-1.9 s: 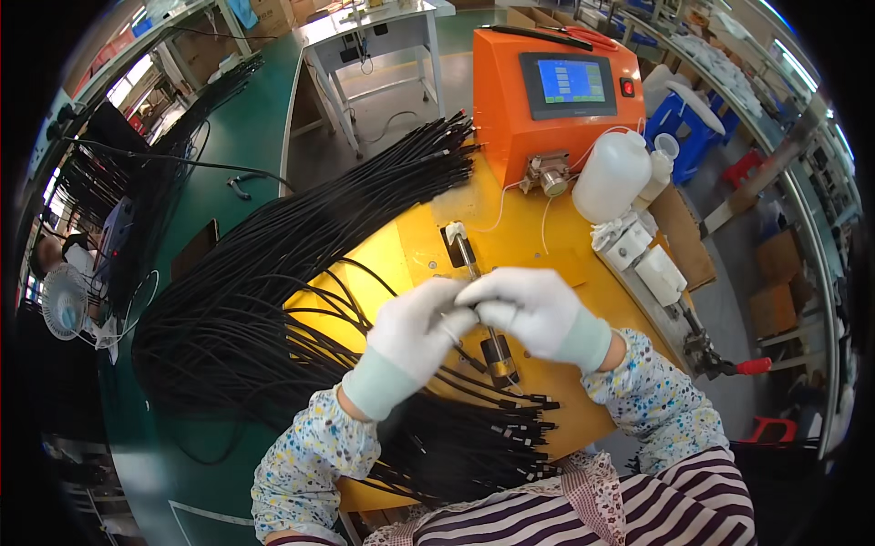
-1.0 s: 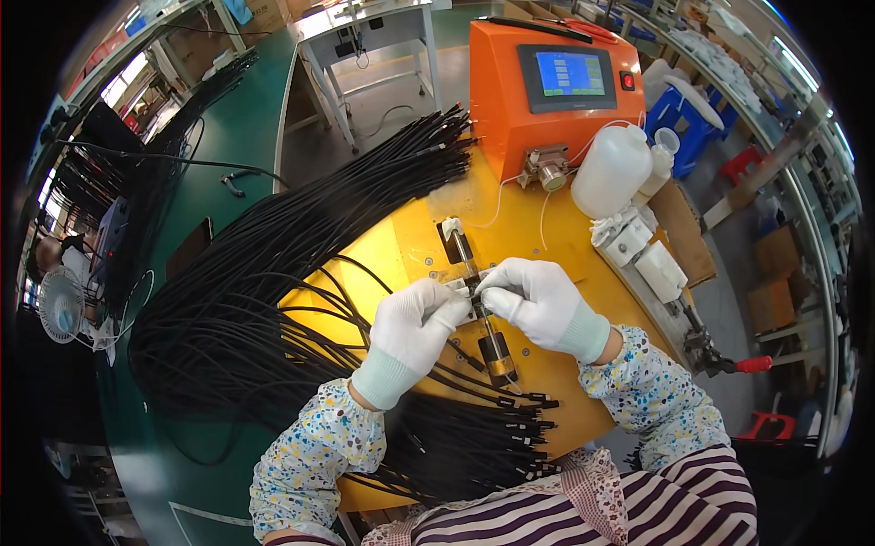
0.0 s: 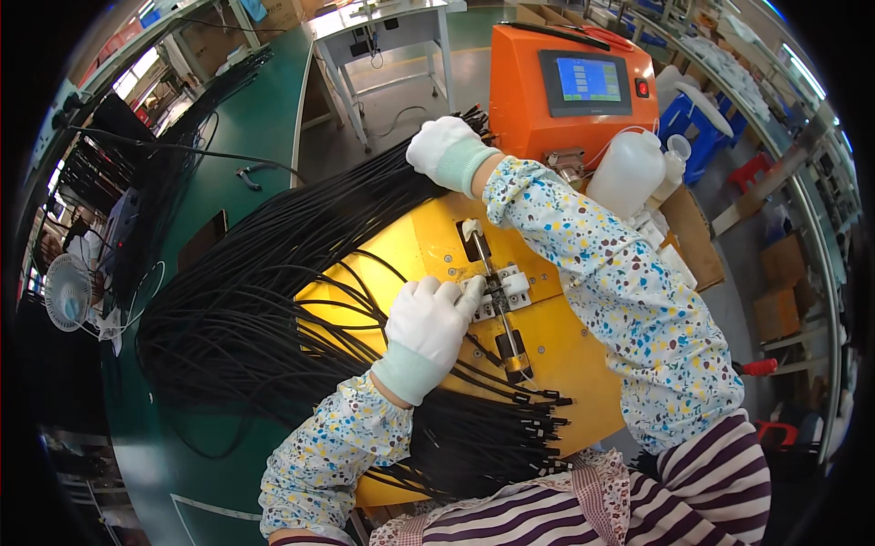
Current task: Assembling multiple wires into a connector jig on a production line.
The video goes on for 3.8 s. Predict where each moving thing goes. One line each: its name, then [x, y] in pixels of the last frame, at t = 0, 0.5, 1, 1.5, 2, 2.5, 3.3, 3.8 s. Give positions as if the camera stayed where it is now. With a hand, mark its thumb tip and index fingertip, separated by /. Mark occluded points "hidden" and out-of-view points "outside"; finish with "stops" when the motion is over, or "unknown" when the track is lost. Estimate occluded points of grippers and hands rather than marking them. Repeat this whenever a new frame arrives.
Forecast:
black cable: [489, 291] [469, 297] hidden hidden hidden hidden hidden hidden
black cable: [405, 157] [435, 152] [492, 289] [486, 294] [483, 304] [488, 309] hidden hidden
black cable: hidden hidden hidden hidden hidden [406, 163] [458, 232] [504, 297]
left hand: [458, 311]/[476, 279] [451, 305]/[458, 276] [457, 312]/[478, 283] [457, 314]/[478, 284] [453, 325]/[469, 293] [462, 322]/[481, 295] [552, 362]/[544, 292] [497, 307]/[496, 289]
right hand: [431, 166]/[433, 161] [478, 149]/[462, 144] [510, 291]/[507, 284] [445, 198]/[448, 184] [414, 160]/[408, 152] [432, 171]/[430, 163] [500, 336]/[501, 328] [526, 299]/[521, 287]

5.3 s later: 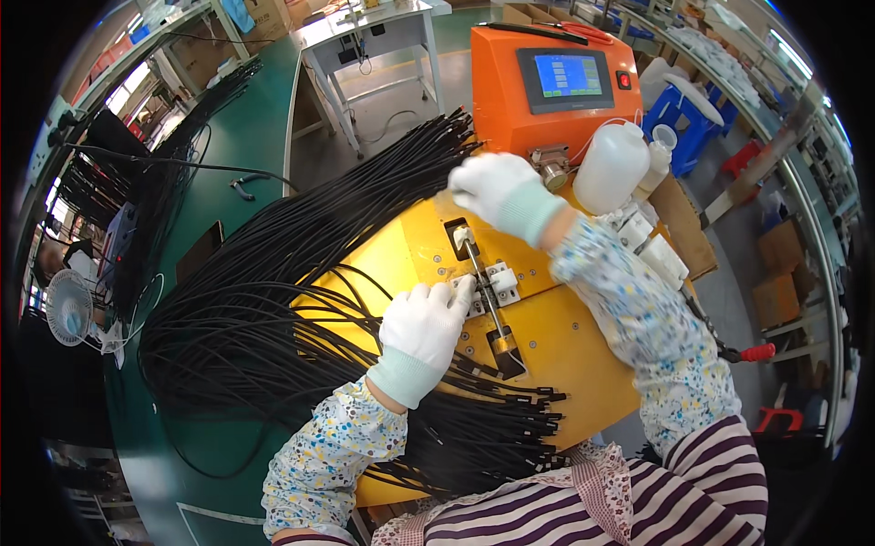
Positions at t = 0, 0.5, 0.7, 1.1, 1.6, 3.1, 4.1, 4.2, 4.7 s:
black cable: hidden [416, 157] [435, 167] [461, 208] [479, 279] [456, 295] hidden hidden hidden
black cable: hidden hidden hidden hidden [413, 240] [414, 218] [484, 279] stops
left hand: [450, 313]/[467, 280] [445, 317]/[461, 282] [443, 306]/[453, 276] [442, 333]/[450, 308] [467, 292]/[468, 276] [437, 300]/[442, 278] [467, 296]/[472, 276] [460, 299]/[471, 276] [452, 306]/[474, 273]
right hand: [460, 199]/[465, 194] [446, 159]/[441, 155] [468, 170]/[464, 166] [495, 204]/[499, 196] [497, 282]/[499, 277] [450, 210]/[448, 200] [502, 280]/[501, 274] [503, 275]/[504, 269] [433, 174]/[427, 155]

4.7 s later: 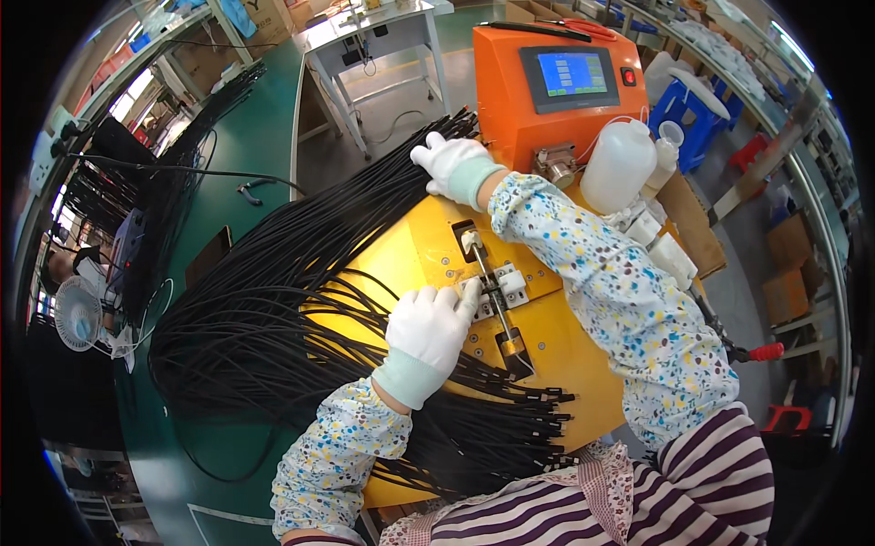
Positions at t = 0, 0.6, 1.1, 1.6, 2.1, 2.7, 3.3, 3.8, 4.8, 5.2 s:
black cable: [487, 291] [458, 301] hidden hidden hidden hidden hidden hidden hidden hidden
black cable: hidden [422, 169] [468, 317] [493, 282] [484, 291] [461, 299] hidden hidden hidden hidden
black cable: hidden hidden hidden hidden hidden [363, 160] [480, 288] [493, 297] [477, 294] [466, 295]
left hand: [454, 313]/[474, 281] [439, 308]/[446, 275] [466, 332]/[473, 309] [468, 303]/[483, 277] [457, 314]/[473, 284] [438, 319]/[450, 287] [470, 355]/[483, 319] [481, 303]/[483, 287] [449, 320]/[462, 285] [437, 319]/[452, 285]
right hand: [433, 181]/[426, 163] [454, 172]/[450, 170] [486, 318]/[483, 306] [504, 290]/[505, 278] [431, 200]/[429, 182] [388, 154]/[378, 148] [500, 296]/[496, 288] [510, 295]/[507, 294] [419, 187]/[415, 172] [383, 163]/[379, 152]

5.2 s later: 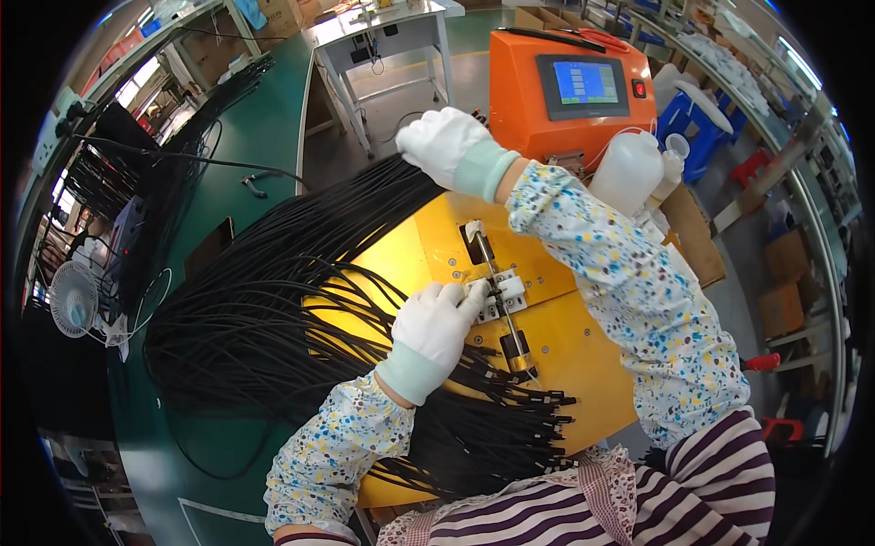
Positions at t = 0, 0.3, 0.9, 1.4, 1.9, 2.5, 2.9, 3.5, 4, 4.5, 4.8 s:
black cable: [492, 292] [475, 300] hidden hidden hidden hidden hidden hidden hidden hidden hidden
black cable: [399, 154] [455, 154] [512, 294] [512, 285] [504, 282] [494, 295] [493, 297] [481, 298] hidden hidden hidden
black cable: hidden hidden hidden hidden hidden hidden [410, 167] [476, 196] [517, 298] [523, 285] [527, 286]
left hand: [462, 315]/[479, 282] [458, 305]/[463, 278] [500, 319]/[499, 299] [489, 299]/[486, 288] [483, 295]/[485, 285] [461, 317]/[485, 288] [459, 318]/[481, 287] [455, 308]/[463, 287] [504, 315]/[499, 291] [482, 306]/[511, 283] [493, 306]/[517, 281]
right hand: [412, 157]/[409, 146] [491, 168]/[482, 153] [525, 304]/[520, 295] [538, 278]/[532, 275] [522, 279]/[519, 280] [449, 202]/[447, 186] [437, 171]/[434, 165] [563, 194]/[557, 180] [538, 303]/[530, 289] [542, 277]/[542, 268] [564, 258]/[562, 250]

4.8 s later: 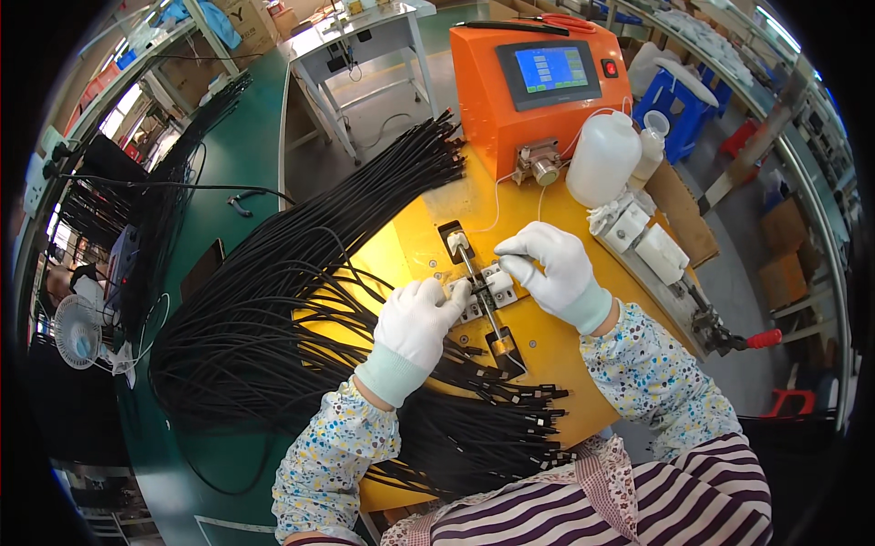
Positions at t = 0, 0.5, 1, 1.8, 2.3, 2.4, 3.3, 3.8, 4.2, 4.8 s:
bundle of black cables: [235, 318] [235, 318] [235, 318] [235, 318] [235, 318] [235, 318] [197, 392] [195, 397] stops
black cable: hidden hidden hidden outside [156, 538] [149, 529] hidden hidden hidden hidden
left hand: [443, 313]/[466, 287] [449, 305]/[458, 278] [424, 415]/[423, 397] outside/[233, 532] [172, 539]/[167, 538] [160, 527]/[159, 527] outside/[232, 540] [227, 539]/[240, 530] outside outside/[260, 539]
right hand: [509, 260]/[506, 252] [523, 254]/[521, 246] [461, 286]/[458, 273] [267, 506]/[266, 490] [251, 521]/[258, 503] [241, 522]/[250, 506] [250, 521]/[243, 498] outside/[259, 539] outside outside

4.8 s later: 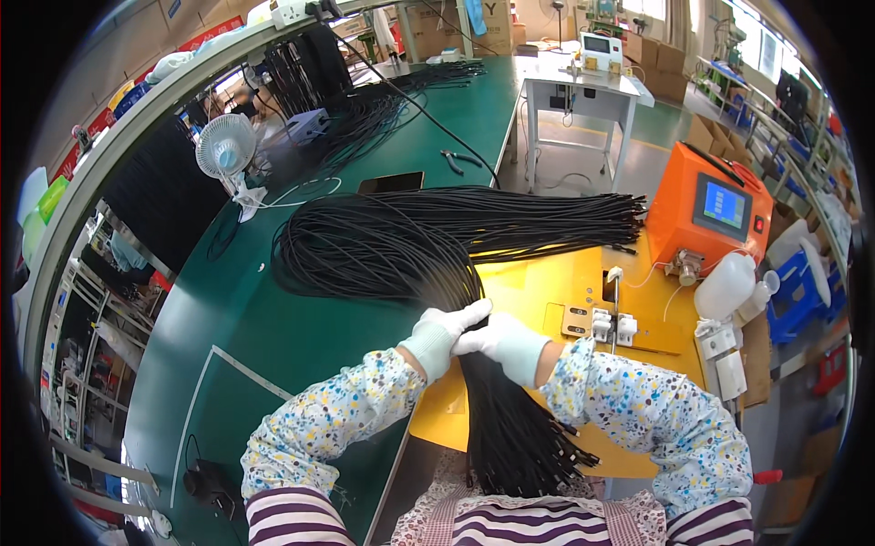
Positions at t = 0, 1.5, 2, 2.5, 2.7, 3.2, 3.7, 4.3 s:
bundle of black cables: [362, 244] [366, 208] [366, 208] [366, 208] [366, 208] [366, 208] [358, 204] [361, 212]
left hand: [483, 299]/[482, 315] [386, 225]/[377, 200] [339, 158]/[334, 161] [342, 151]/[327, 145] [505, 118]/[498, 102] [568, 148]/[546, 161] [529, 152]/[507, 155] [531, 206]/[509, 175]
right hand: [452, 346]/[456, 342] [690, 269]/[687, 254] [691, 263]/[688, 246] [690, 254]/[689, 236] [703, 248]/[703, 232] [690, 250]/[688, 236] [656, 258]/[653, 242] [594, 210]/[573, 162]

